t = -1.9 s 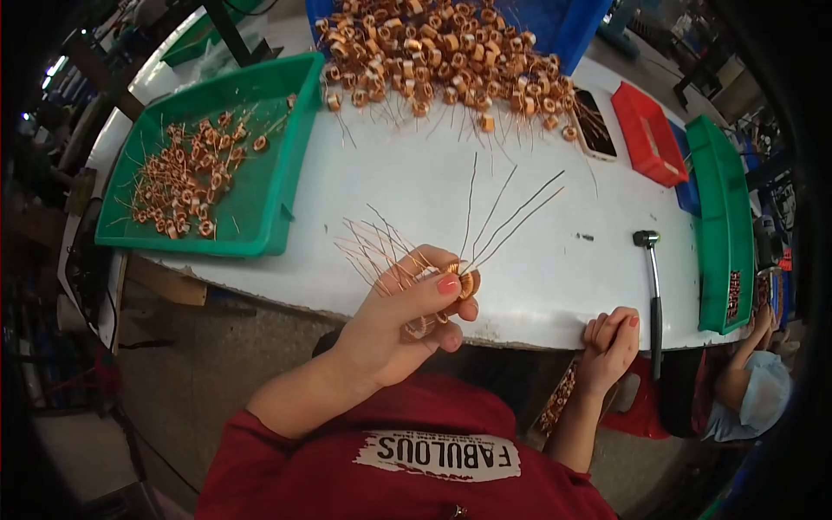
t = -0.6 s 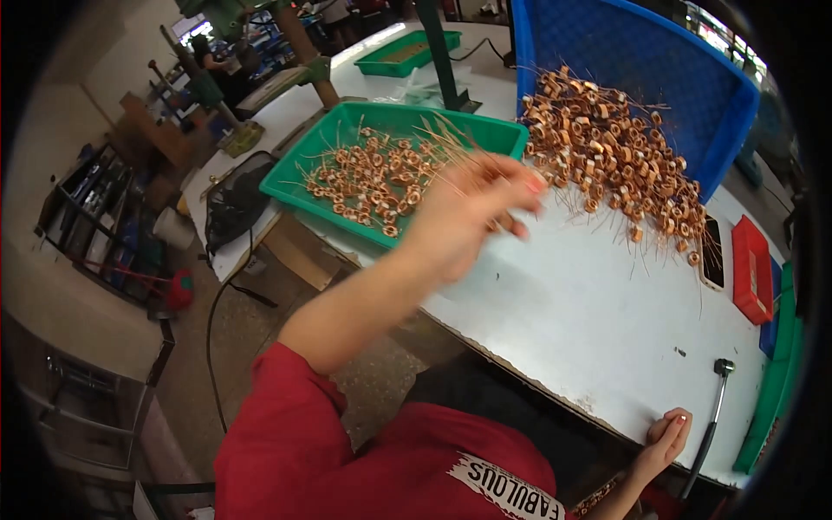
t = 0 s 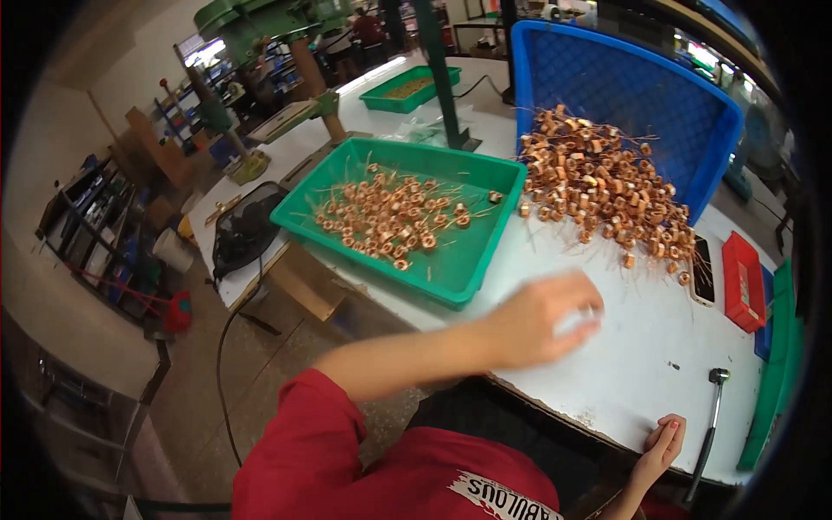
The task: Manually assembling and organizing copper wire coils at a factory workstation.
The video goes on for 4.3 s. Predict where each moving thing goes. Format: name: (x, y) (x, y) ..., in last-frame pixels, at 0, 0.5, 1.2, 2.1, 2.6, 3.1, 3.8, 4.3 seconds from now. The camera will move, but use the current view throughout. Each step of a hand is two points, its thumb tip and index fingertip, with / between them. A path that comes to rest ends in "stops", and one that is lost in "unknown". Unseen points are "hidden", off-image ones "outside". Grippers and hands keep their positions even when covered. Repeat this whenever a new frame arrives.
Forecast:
small mallet with black handle: (711, 428) (711, 428) (711, 428) (711, 428) (711, 423) (700, 421) (703, 408) (716, 396)
left hand: (585, 324)/(593, 312) (582, 454)/(595, 443) (533, 457)/(538, 454) (509, 402)/(518, 400) (558, 368)/(561, 366) (599, 349)/(602, 348) (584, 334)/(587, 340) (582, 339)/(586, 344)
right hand: (676, 419)/(662, 423) (625, 444)/(648, 415) (636, 415)/(652, 391) (625, 412)/(642, 389) (697, 451)/(718, 437) (687, 460)/(704, 445) (688, 447)/(704, 430) (705, 425)/(715, 419)

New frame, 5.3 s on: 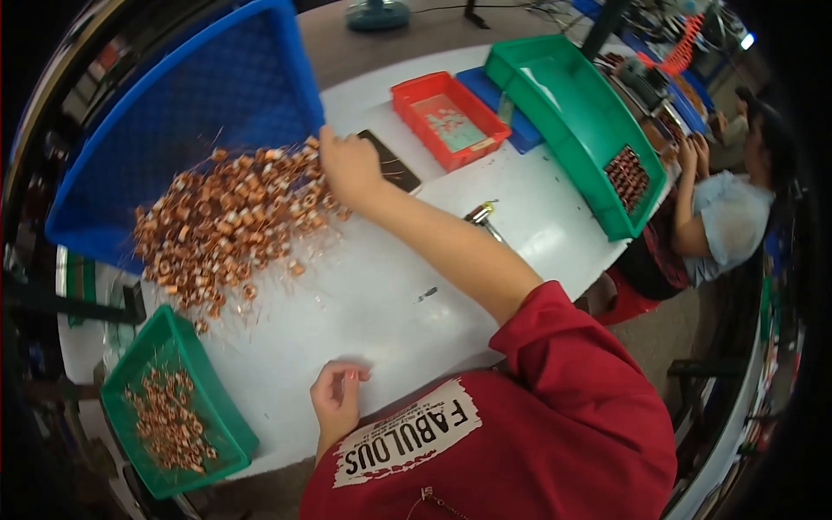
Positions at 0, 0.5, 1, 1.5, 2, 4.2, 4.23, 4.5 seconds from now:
copper wire coil: hidden hidden (392, 308) (363, 339) (365, 364) (398, 363) (403, 366) (428, 392)
left hand: (358, 373)/(363, 371) (350, 369)/(354, 367) (394, 335)/(368, 302) (367, 350)/(357, 324) (348, 371)/(349, 341) (420, 377)/(406, 363) (420, 380)/(407, 365) (439, 403)/(429, 387)
right hand: (334, 158)/(334, 142) (365, 159)/(369, 152) (402, 315)/(394, 286) (410, 328)/(397, 284) (382, 399)/(350, 292) (398, 356)/(369, 341) (400, 356)/(374, 345) (430, 361)/(416, 367)

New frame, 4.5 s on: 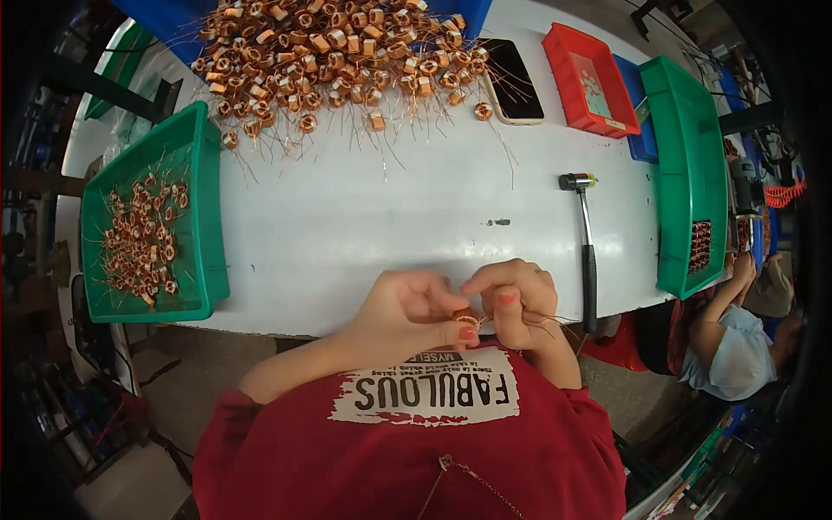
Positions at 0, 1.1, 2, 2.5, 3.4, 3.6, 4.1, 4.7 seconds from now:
copper wire coil: (467, 321) (415, 247) hidden hidden (413, 237) (423, 241) (420, 250) (424, 294)
copper wire coil: (482, 112) (487, 105) (464, 227) (436, 204) (465, 237) (477, 243) (479, 250) (473, 299)
left hand: (468, 339)/(466, 316) (454, 237)/(442, 256) (451, 222)/(457, 201) (419, 212)/(423, 184) (457, 234)/(468, 221) (470, 247)/(476, 229) (475, 271)/(469, 243) (457, 313)/(453, 292)
right hand: (497, 287)/(468, 287) (483, 120)/(490, 111) (499, 228)/(489, 215) (437, 256)/(464, 141) (457, 286)/(484, 160) (458, 295)/(478, 156) (458, 257)/(455, 187) (598, 252)/(574, 260)

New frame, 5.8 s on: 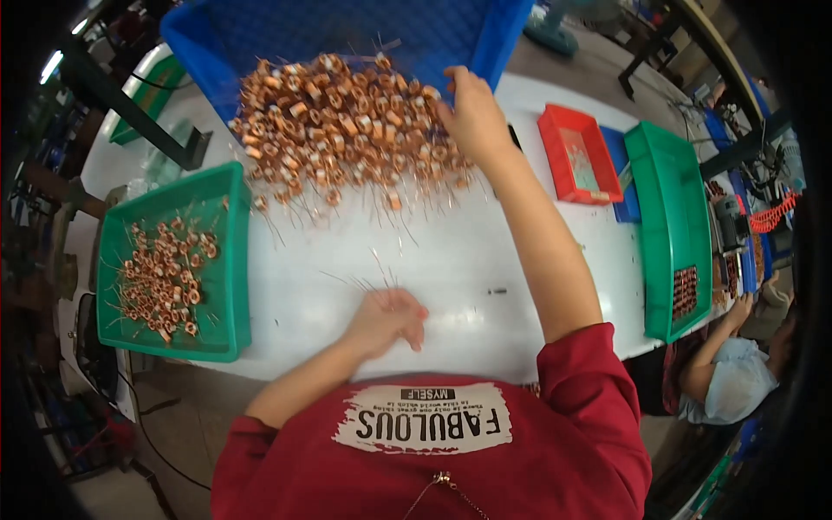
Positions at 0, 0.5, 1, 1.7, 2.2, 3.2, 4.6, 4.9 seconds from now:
copper wire coil: hidden (460, 86) (444, 276) (434, 298) (448, 325) (464, 326) (394, 347) (382, 339)
left hand: (416, 318)/(416, 317) (430, 313)/(429, 314) (418, 283)/(422, 264) (424, 303)/(429, 279) (436, 325)/(454, 311) (461, 335)/(466, 318) (411, 368)/(412, 345) (425, 327)/(419, 331)
right hand: (442, 103)/(450, 81) (452, 96)/(464, 61) (456, 278)/(458, 207) (466, 315)/(466, 272) (445, 365)/(473, 256) (473, 360)/(476, 252) (600, 290)/(580, 298) (558, 287)/(538, 301)

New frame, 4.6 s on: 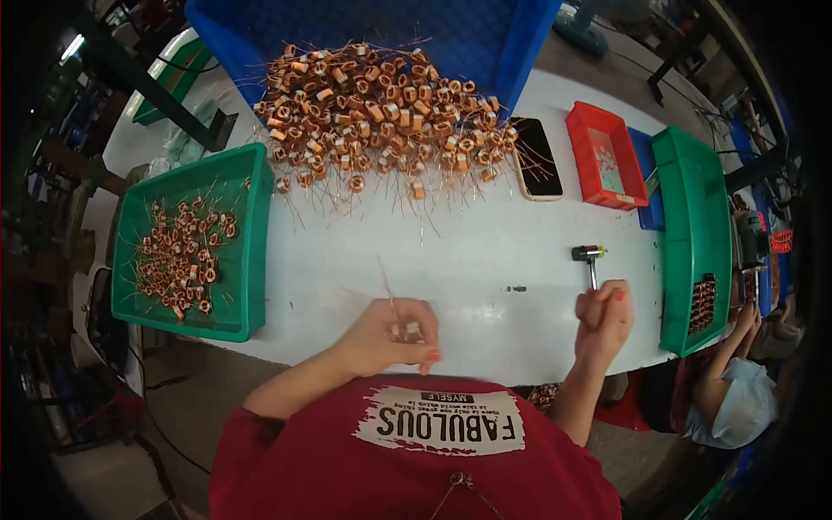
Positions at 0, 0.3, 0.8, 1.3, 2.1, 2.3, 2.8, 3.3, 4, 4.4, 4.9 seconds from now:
copper wire coil: (411, 333) (400, 324) (384, 311) (419, 308) hidden hidden hidden (418, 326) (415, 330) (422, 340) (431, 346)
copper wire coil: hidden hidden hidden hidden hidden hidden hidden (445, 279) (444, 297) (457, 317) (465, 322)
left hand: (426, 357)/(429, 333) (444, 316)/(438, 320) (400, 277)/(396, 296) (442, 298)/(439, 315) (454, 282)/(451, 302) (457, 281)/(454, 300) (444, 266)/(451, 288) (435, 290)/(451, 264) (427, 297)/(444, 274) (447, 318)/(467, 306) (461, 323)/(469, 313)
right hand: (624, 294)/(603, 301) (583, 286)/(561, 299) (496, 208)/(491, 220) (457, 126)/(474, 134) (467, 107)/(473, 119) (470, 111)/(478, 123) (495, 170)/(513, 156) (462, 287)/(475, 271) (447, 340)/(474, 239) (456, 347)/(493, 235) (454, 368)/(486, 256)

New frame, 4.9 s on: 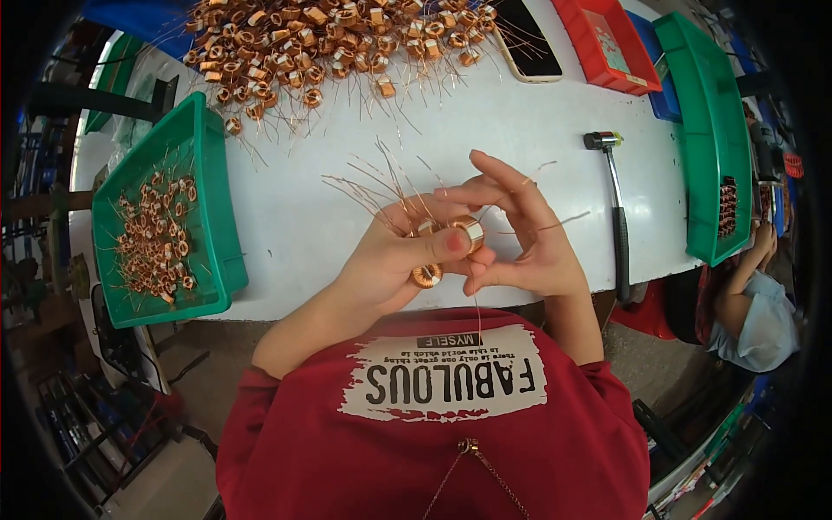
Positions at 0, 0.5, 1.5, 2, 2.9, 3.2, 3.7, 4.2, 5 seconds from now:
copper wire coil: (426, 273) (434, 277) (372, 289) (409, 291) hidden hidden hidden hidden hidden
copper wire coil: (465, 234) (465, 243) (394, 252) (411, 247) hidden hidden hidden hidden hidden
left hand: (460, 238)/(469, 222) (470, 252)/(463, 221) (402, 270)/(396, 243) (442, 272)/(444, 256) (387, 214)/(385, 210) (389, 219)/(391, 228) (378, 206)/(388, 230) (388, 216)/(404, 222) (407, 222)/(406, 200)
right hand: (461, 295)/(478, 145) (481, 279)/(486, 136) (713, 220)/(704, 221) (631, 195)/(611, 205) (587, 194)/(567, 210) (556, 189)/(538, 210) (389, 47)/(385, 33) (365, 19)/outside (495, 78)/(504, 29)

